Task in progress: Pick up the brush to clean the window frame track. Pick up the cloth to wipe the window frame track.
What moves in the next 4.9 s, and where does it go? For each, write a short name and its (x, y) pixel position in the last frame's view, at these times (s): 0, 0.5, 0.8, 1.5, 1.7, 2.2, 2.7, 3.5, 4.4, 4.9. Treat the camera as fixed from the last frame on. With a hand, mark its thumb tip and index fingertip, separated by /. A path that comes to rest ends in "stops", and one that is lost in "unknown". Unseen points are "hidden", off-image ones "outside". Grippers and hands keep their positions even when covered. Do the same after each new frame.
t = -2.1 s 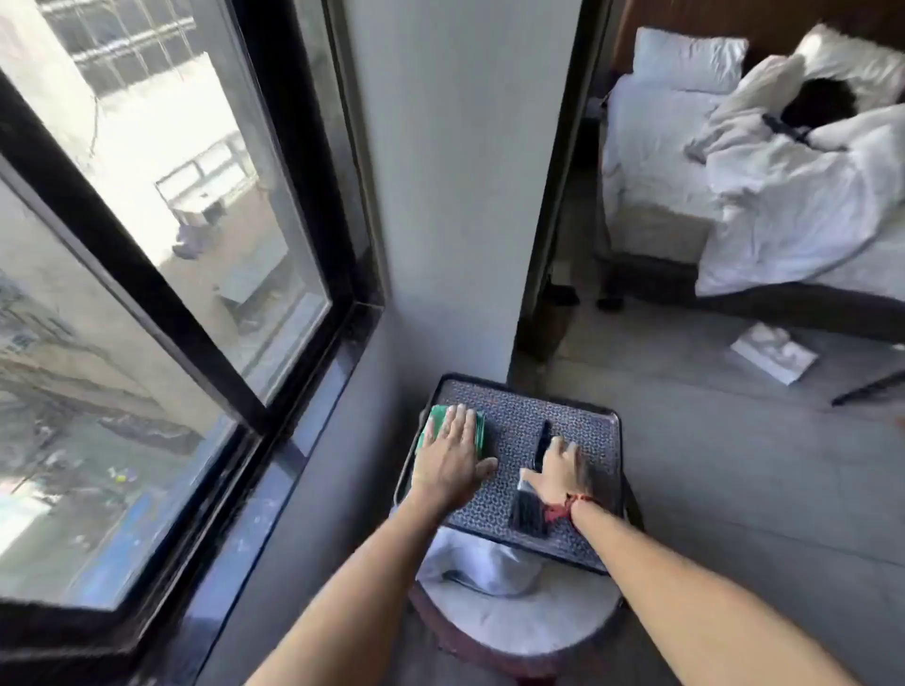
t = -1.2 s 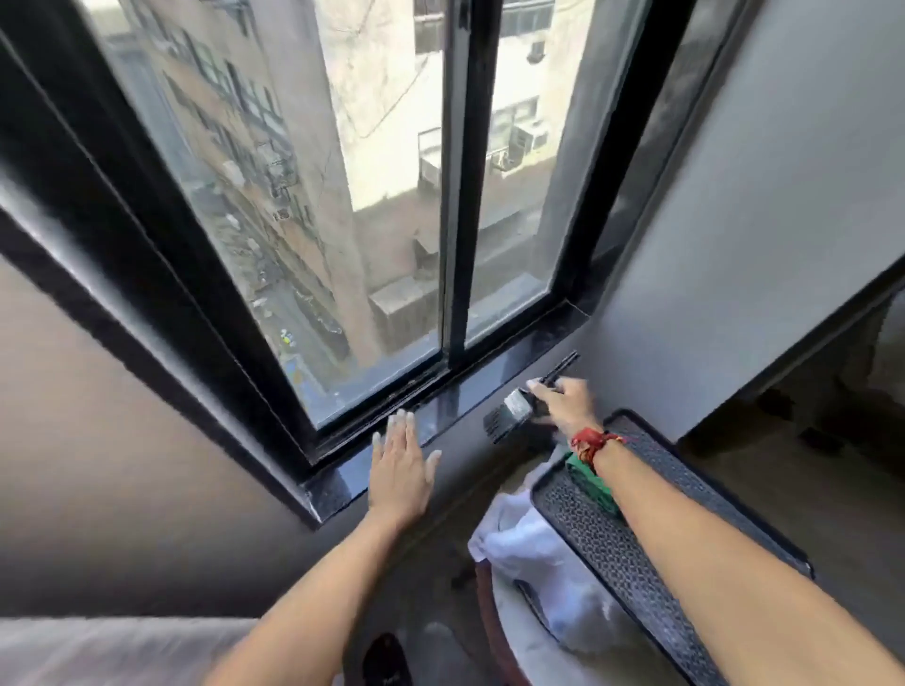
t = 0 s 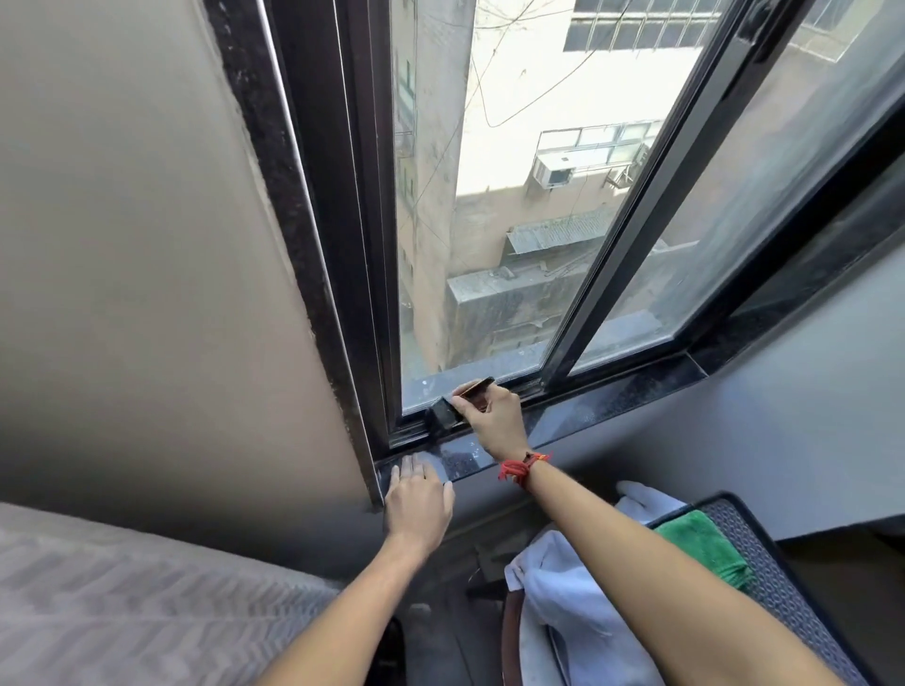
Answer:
black paintbrush with metal band: (452, 409) (510, 396) (501, 400) (597, 396) stops
folded green cloth: (703, 547) (703, 547) (703, 547) (703, 547) (703, 547) (699, 552) (660, 433) (474, 412) (517, 403) (517, 433)
left hand: (445, 483)/(416, 457) (444, 477)/(417, 462) (479, 458)/(455, 413) (580, 446)/(577, 409) (592, 456)/(588, 416) (645, 526)/(637, 479) (509, 477)/(491, 434) (436, 486)/(415, 453) (422, 495)/(415, 452) (422, 492)/(415, 453)
right hand: (454, 398)/(456, 400) (515, 393)/(514, 393) (522, 389)/(522, 393) (616, 410)/(615, 404) (646, 443)/(639, 435) (705, 550)/(735, 592) (653, 430)/(669, 422) (477, 430)/(476, 410) (552, 414)/(518, 393) (534, 476)/(509, 418)

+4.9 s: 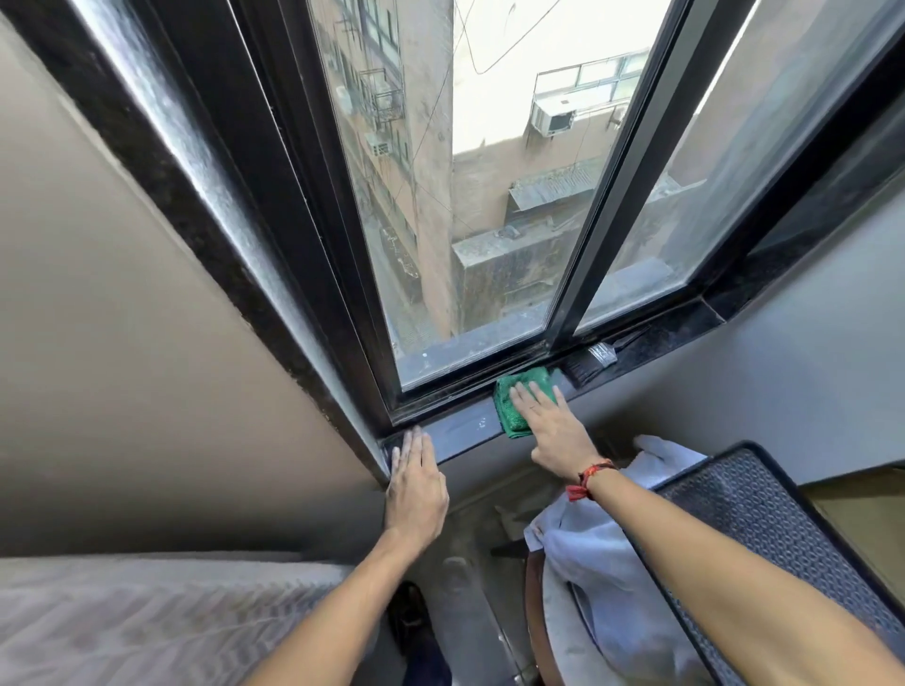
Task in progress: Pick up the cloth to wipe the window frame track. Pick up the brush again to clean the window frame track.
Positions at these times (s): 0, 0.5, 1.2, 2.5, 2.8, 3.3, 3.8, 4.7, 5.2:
black paintbrush with metal band: (604, 354) (604, 354) (604, 354) (461, 407) (433, 433) stops
folded green cloth: (523, 400) (462, 425) (463, 430) (557, 388) (557, 388) (608, 357) (707, 311) (600, 371) (729, 508)
left hand: (430, 468)/(420, 429) (496, 443)/(474, 404) (480, 457)/(462, 408) (467, 445)/(447, 408) (455, 460)/(420, 427) (545, 411)/(536, 379) (522, 420)/(538, 383) (565, 400)/(570, 355) (688, 535)/(703, 493)
right hand: (544, 442)/(514, 385) (546, 456)/(515, 396) (558, 437)/(533, 404) (465, 395)/(467, 408) (492, 402)/(489, 408) (598, 373)/(595, 343) (701, 326)/(696, 299) (596, 379)/(598, 382) (732, 521)/(732, 522)

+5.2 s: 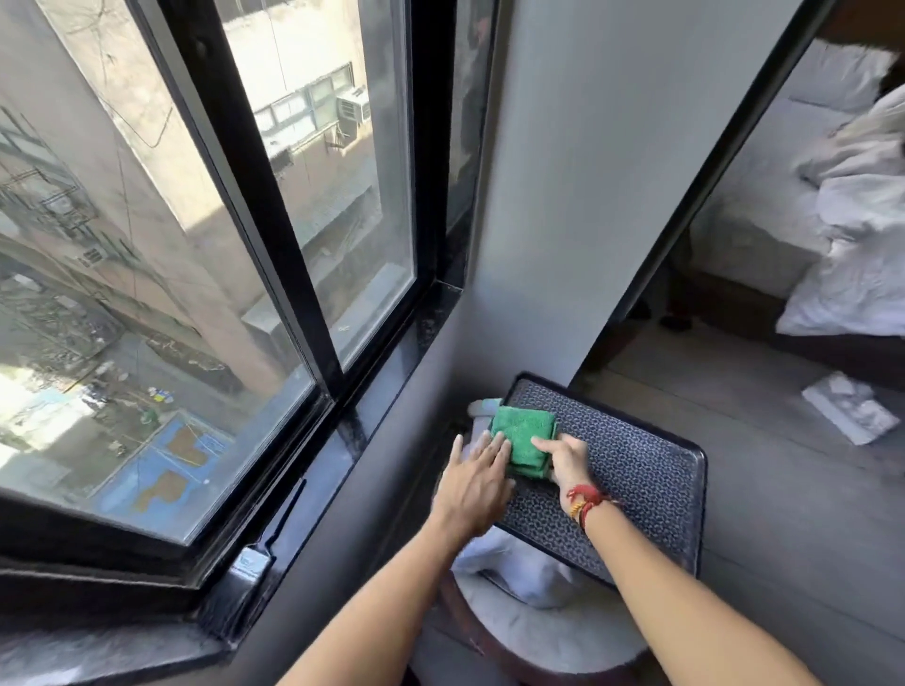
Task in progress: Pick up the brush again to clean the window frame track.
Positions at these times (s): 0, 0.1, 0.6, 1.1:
left hand: (508, 480)/(503, 438) (516, 492)/(511, 448) (341, 526)/(303, 493) (284, 590)/(242, 555)
right hand: (529, 446)/(529, 447) (540, 457)/(553, 469) (332, 487)/(340, 469) (292, 494)/(292, 484)

